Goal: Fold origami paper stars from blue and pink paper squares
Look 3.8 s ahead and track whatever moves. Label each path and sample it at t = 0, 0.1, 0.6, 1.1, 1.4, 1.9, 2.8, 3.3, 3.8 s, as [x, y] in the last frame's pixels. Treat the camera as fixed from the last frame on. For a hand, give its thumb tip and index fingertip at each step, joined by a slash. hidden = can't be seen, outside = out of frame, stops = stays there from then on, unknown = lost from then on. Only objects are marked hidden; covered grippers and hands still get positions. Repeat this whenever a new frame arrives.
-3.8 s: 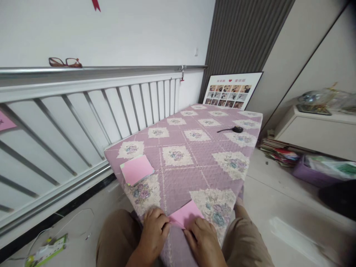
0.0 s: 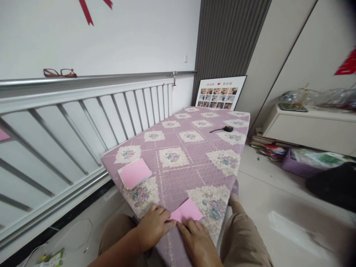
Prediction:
left hand: [172, 225]/[175, 223] [170, 226]/[173, 222] [163, 226]/[167, 221] [165, 223]/[166, 222] [177, 222]/[177, 220] [176, 220]/[177, 219] [179, 230]/[182, 220] [180, 228]/[182, 226] [180, 229]/[182, 230]
right hand: [186, 235]/[177, 223] [185, 234]/[176, 222] [189, 235]/[183, 228] [195, 235]/[187, 231] [195, 235]/[187, 229] [189, 226]/[188, 229] [188, 218]/[189, 208] [193, 219]/[189, 218] [192, 224]/[188, 226]

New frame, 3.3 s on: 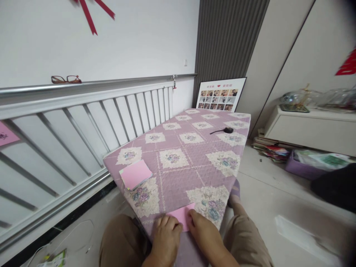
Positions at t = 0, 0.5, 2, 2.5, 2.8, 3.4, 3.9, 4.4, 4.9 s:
left hand: [180, 227]/[182, 225] [179, 228]/[181, 229] [169, 212]/[168, 217] [172, 211]/[167, 214] [172, 210]/[167, 214] [170, 212]/[167, 213] [178, 221]/[182, 220] [176, 224]/[180, 222] [172, 226]/[176, 221]
right hand: [192, 218]/[188, 217] [191, 223]/[187, 225] [187, 222]/[186, 226] [187, 220]/[186, 224] [187, 220]/[188, 226] [187, 221]/[189, 227] [187, 221]/[188, 224] [185, 227]/[180, 225] [184, 232]/[180, 227]

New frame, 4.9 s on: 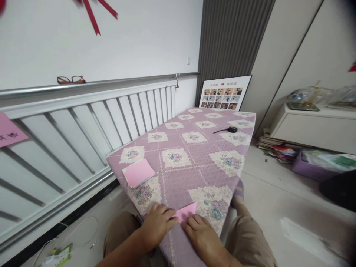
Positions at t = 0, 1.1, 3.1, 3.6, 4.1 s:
folded pink origami paper: [186, 213] [187, 216] hidden hidden [189, 204]
left hand: [174, 225]/[179, 220] [167, 219]/[172, 217] unknown
right hand: [186, 231]/[182, 226] [195, 236]/[187, 230] unknown

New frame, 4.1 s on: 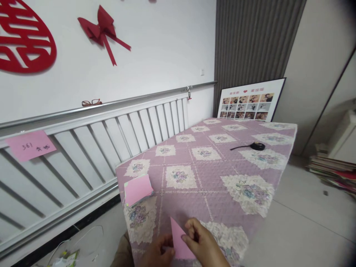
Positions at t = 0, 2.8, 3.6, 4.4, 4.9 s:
folded pink origami paper: [180, 242] [190, 229] [195, 230] [199, 235] [198, 221]
left hand: [174, 252]/[176, 238] [192, 230]/[192, 232] [195, 232]/[195, 233] [193, 227]/[192, 225] [195, 225]/[196, 225]
right hand: [186, 237]/[188, 233] [197, 232]/[197, 232] [204, 237]/[203, 241] [201, 230]/[205, 237] [201, 226]/[198, 230]

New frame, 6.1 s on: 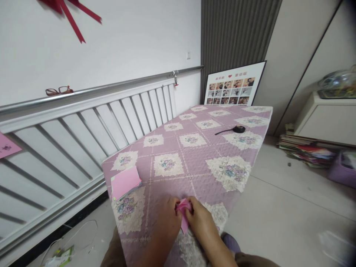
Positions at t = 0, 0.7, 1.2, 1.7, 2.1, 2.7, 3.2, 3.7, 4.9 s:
folded pink origami paper: [184, 212] [179, 216] [179, 218] [178, 217] [178, 216] [178, 217] stops
left hand: [177, 209]/[181, 206] [171, 213]/[179, 207] [173, 213]/[179, 204] [172, 212]/[177, 206] [171, 214]/[178, 202] [172, 213]/[179, 204] [175, 211]/[176, 208] [171, 210]/[175, 206] [174, 213]/[179, 205]
right hand: [189, 208]/[185, 203] [190, 213]/[182, 207] [192, 216]/[182, 210] [191, 217]/[181, 210] [189, 216]/[180, 207] [189, 215]/[179, 202] [187, 214]/[178, 203] [188, 214]/[179, 204] [190, 217]/[181, 211]

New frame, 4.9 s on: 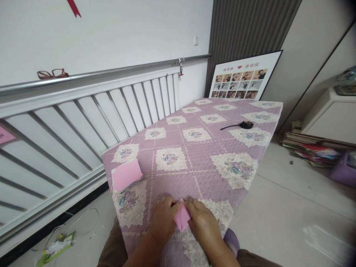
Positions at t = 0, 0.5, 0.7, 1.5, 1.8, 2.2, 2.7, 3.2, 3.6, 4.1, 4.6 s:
left hand: [178, 209]/[183, 201] [177, 211]/[182, 204] [177, 215]/[183, 212] [177, 227]/[182, 218] [178, 231]/[183, 221] [179, 230]/[182, 221] [178, 230]/[182, 223] [180, 229]/[183, 223] [179, 229]/[182, 224] [179, 230]/[181, 225] [179, 230]/[180, 227]
right hand: [195, 214]/[185, 207] [192, 214]/[183, 208] [192, 215]/[183, 207] [189, 223]/[185, 225] [188, 224]/[187, 228] [189, 224]/[187, 229] [186, 226]/[187, 230] [187, 222]/[187, 229] [186, 204]/[188, 208] stops

